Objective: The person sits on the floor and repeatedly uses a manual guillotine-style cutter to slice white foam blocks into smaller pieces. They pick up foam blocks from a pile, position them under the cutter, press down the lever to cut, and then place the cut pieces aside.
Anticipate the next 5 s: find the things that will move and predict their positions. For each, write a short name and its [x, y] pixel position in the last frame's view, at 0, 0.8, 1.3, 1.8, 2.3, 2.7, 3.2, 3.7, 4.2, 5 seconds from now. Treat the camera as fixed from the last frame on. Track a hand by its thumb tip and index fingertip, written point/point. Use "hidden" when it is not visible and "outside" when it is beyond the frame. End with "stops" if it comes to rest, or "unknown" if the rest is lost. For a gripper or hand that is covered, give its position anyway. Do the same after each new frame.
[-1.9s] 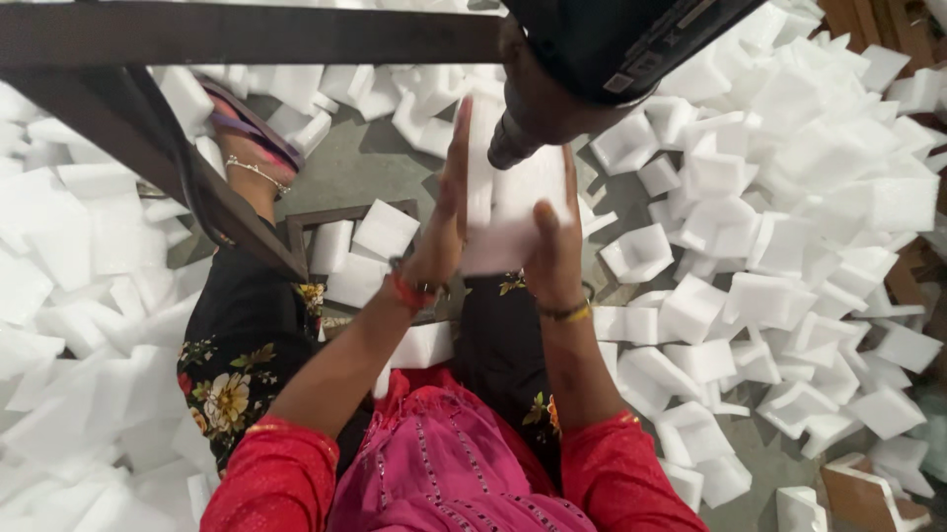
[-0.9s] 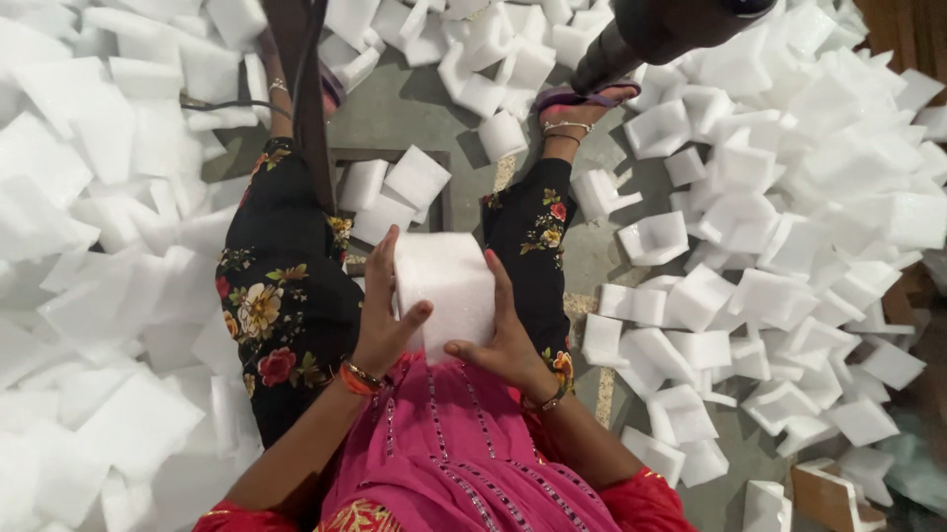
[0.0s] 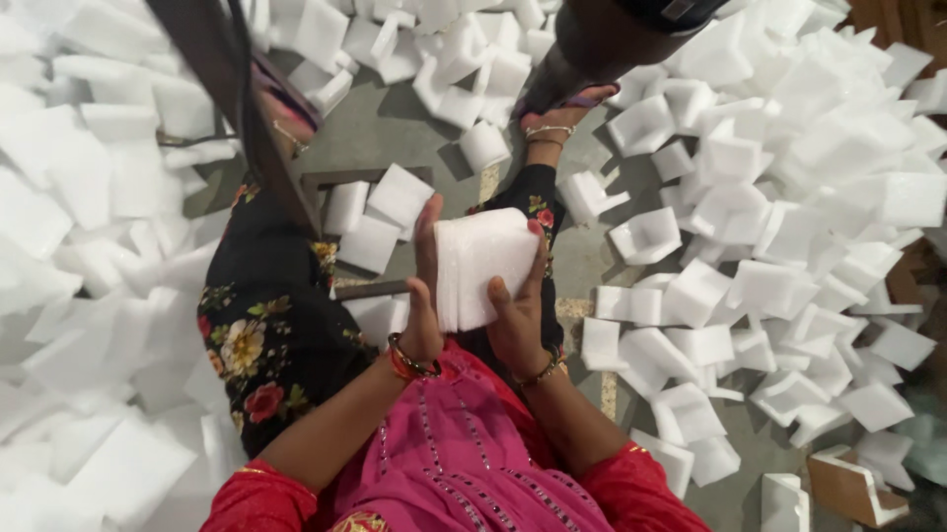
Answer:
white foam corner piece: [482, 266] [528, 123] [490, 297] [411, 321] [416, 339] hidden hidden hidden hidden hidden
L-shaped white foam piece: [345, 207] [345, 207] [345, 207] [345, 207] [345, 207] [345, 207] [345, 207] [351, 208] [357, 210] [408, 326]
flat white foam square: hidden hidden hidden hidden hidden hidden hidden hidden [525, 277] [360, 328]
left hand: [403, 280]/[434, 202] [478, 62]/[520, 26] [442, 324]/[445, 259] [393, 393]/[365, 273] [411, 375]/[395, 315] [417, 334]/[408, 307] [422, 348]/[414, 336] [415, 308]/[400, 282] [367, 216]/[347, 187] [358, 340]/[351, 283]
right hand: [492, 279]/[532, 222] [571, 118]/[589, 75] [498, 329]/[557, 271] [429, 379]/[459, 352] [442, 348]/[442, 333] [744, 254]/[721, 230] [412, 141]/[423, 105] [447, 121]/[441, 84] [526, 288]/[544, 280] [405, 362]/[469, 282]

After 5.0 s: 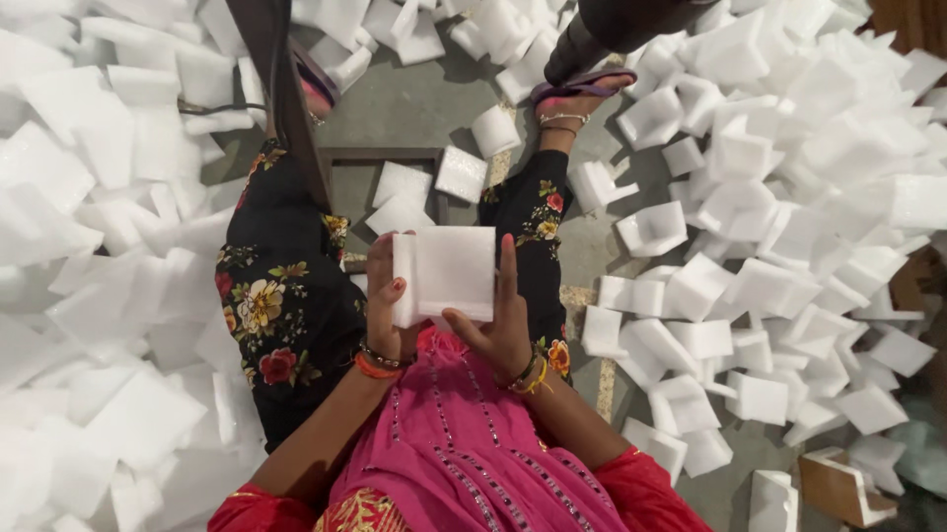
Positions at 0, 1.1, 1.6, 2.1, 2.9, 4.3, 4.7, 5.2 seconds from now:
L-shaped white foam piece: [454, 273] [527, 229] [603, 111] [559, 265] [442, 288] [562, 96] [559, 131] [476, 292]
flat white foam square: [404, 278] [478, 220] [565, 49] [493, 251] [408, 288] [514, 95] [489, 180] [432, 291]
left hand: [403, 288]/[396, 236] [452, 208]/[480, 171] [527, 16]/outside [486, 268]/[489, 195] [416, 309]/[397, 234] [503, 48]/[506, 11] [478, 165]/[488, 117] [480, 342]/[450, 290]
right hand: [446, 311]/[511, 238] [518, 252]/[552, 196] [631, 79]/[631, 41] [536, 295]/[600, 223] [461, 347]/[507, 256] [568, 126]/[566, 96] [538, 197]/[592, 142] [485, 347]/[536, 306]

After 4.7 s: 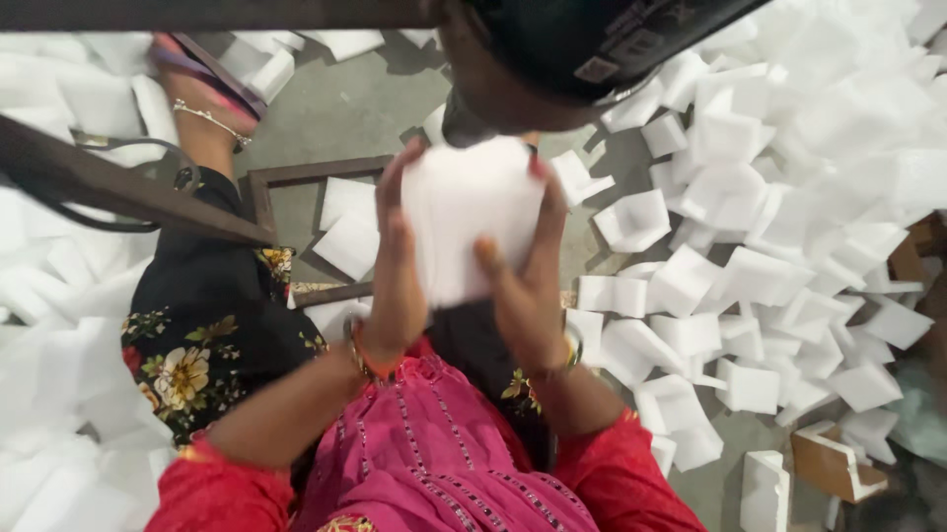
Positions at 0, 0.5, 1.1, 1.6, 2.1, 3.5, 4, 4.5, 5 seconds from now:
L-shaped white foam piece: [473, 219] [420, 354] [363, 330] [368, 329] [495, 270] hidden hidden hidden hidden
flat white foam square: [419, 229] [361, 359] hidden hidden hidden hidden hidden hidden hidden
flat white foam square: [412, 188] [412, 188] [412, 188] [412, 188] [412, 188] [418, 183] [484, 210] [345, 262] [395, 335]
L-shaped white foam piece: [343, 318] [343, 318] [343, 318] [343, 318] [343, 318] [343, 318] [420, 273] [352, 417] [392, 365]
left hand: [398, 221]/[413, 153] [416, 423]/[375, 372] [346, 316]/[343, 284] [316, 306]/[379, 294] [370, 303]/[357, 280] [389, 286]/[398, 268] [418, 287]/[399, 266] [353, 282]/[355, 279] [371, 283]/[371, 266]
right hand: [481, 241]/[540, 175] [432, 405]/[485, 362] [383, 346]/[393, 279] [392, 313]/[400, 292] [534, 272]/[519, 261] [421, 204]/[433, 141] [497, 218]/[517, 191] [399, 318]/[410, 302] [450, 281]/[475, 238]

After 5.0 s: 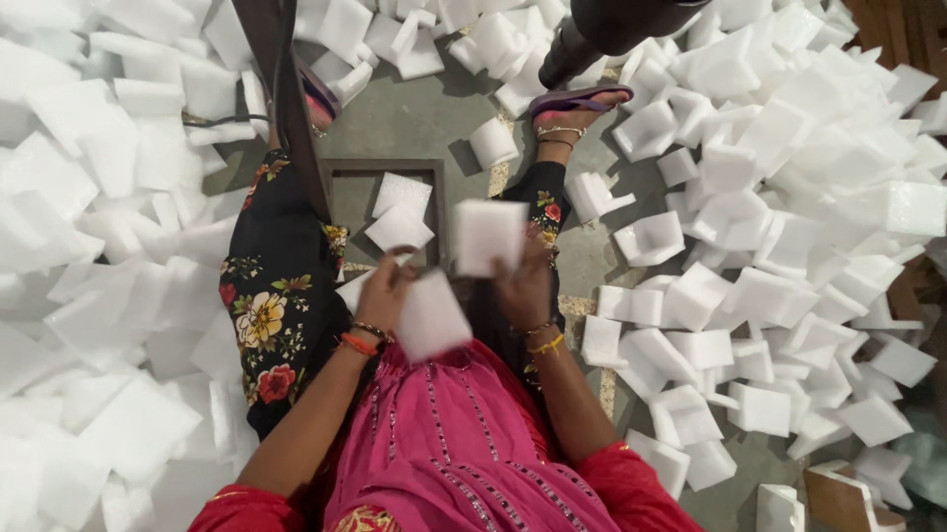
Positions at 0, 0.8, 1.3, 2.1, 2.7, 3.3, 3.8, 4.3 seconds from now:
flat white foam square: [431, 313] [389, 294] [402, 287] [446, 272] [550, 38] [527, 217] [459, 315] [432, 296]
L-shaped white foam piece: [490, 236] [447, 303] [456, 298] [488, 287] [542, 146] [535, 247] [491, 309] [470, 291]
left hand: [409, 268]/[408, 256] [373, 265]/[426, 268] [401, 313]/[396, 244] [431, 283]/[448, 231] [496, 18]/outside [493, 228]/[505, 169] [474, 346]/[462, 264] [453, 306]/[430, 229]
right hand: [486, 263]/[512, 225] [427, 325]/[442, 262] [427, 341]/[501, 260] [473, 323]/[533, 247] [603, 87]/[592, 56] [531, 279]/[605, 198] [479, 357]/[544, 272] [465, 347]/[519, 256]

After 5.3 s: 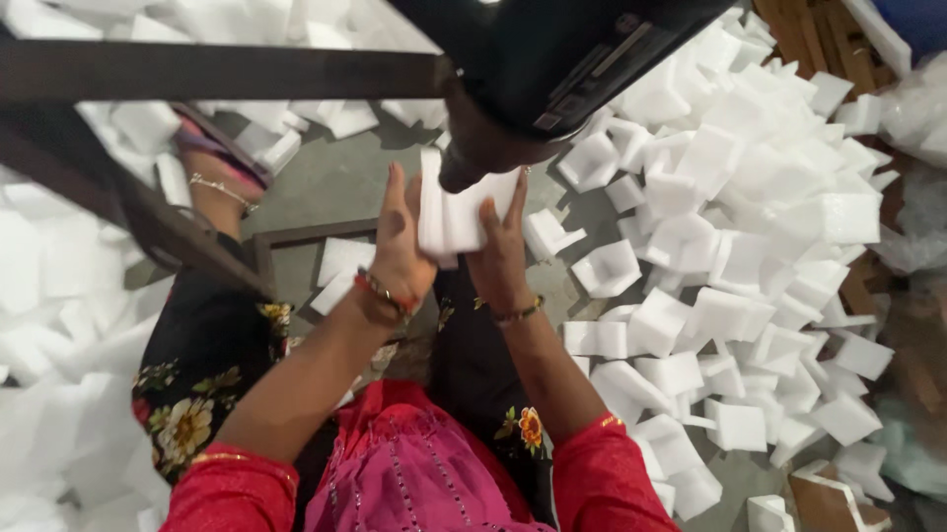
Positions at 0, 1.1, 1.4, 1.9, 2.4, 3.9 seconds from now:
flat white foam square: [431, 202] [397, 373] [392, 391] hidden hidden hidden
L-shaped white foam piece: [473, 211] [446, 374] [434, 381] [378, 384] [375, 376] [388, 388]
left hand: [389, 165]/[448, 161] [371, 429]/[398, 358] [397, 448]/[366, 383] [398, 449]/[321, 372] [401, 419]/[343, 362] [347, 372]/[391, 362]
right hand: [490, 205]/[514, 168] [441, 426]/[492, 389] [435, 455]/[465, 417] [437, 440]/[426, 391] [400, 440]/[424, 361] [414, 369]/[408, 355]

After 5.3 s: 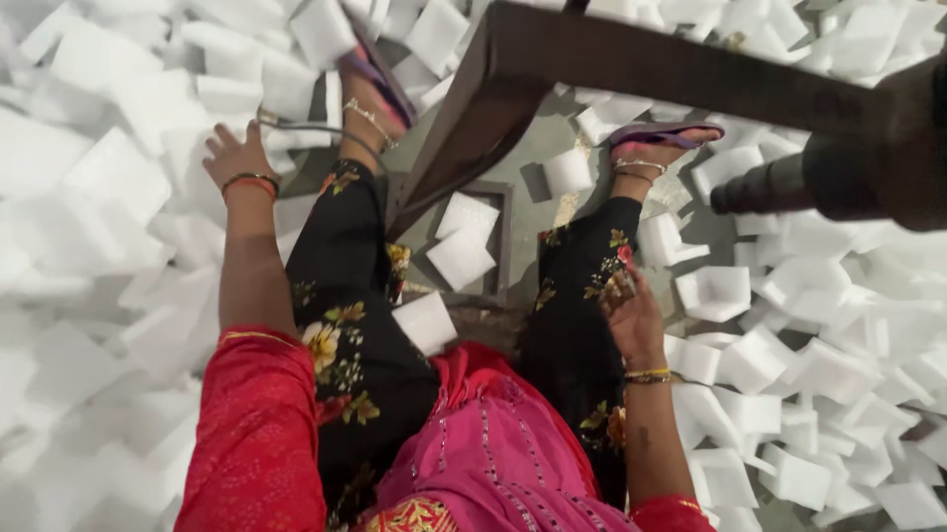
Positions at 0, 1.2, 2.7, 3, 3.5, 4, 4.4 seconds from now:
flat white foam square: hidden [453, 303] [480, 386] [466, 352] [475, 344] [524, 331] [646, 150]
L-shaped white foam piece: hidden [535, 245] [525, 373] [518, 350] [525, 355] [562, 338] [645, 214]
left hand: [274, 167]/[255, 133] [457, 297]/[462, 301] [474, 342]/[497, 352] [480, 337]/[490, 307] [480, 345]/[475, 299] [499, 329]/[532, 274] [614, 124]/[654, 87]
right hand: [642, 280]/[630, 268] [554, 244]/[567, 226] [550, 394]/[579, 381] [511, 385]/[570, 329] [505, 396]/[573, 329] [557, 372]/[595, 298] [693, 199]/[677, 147]

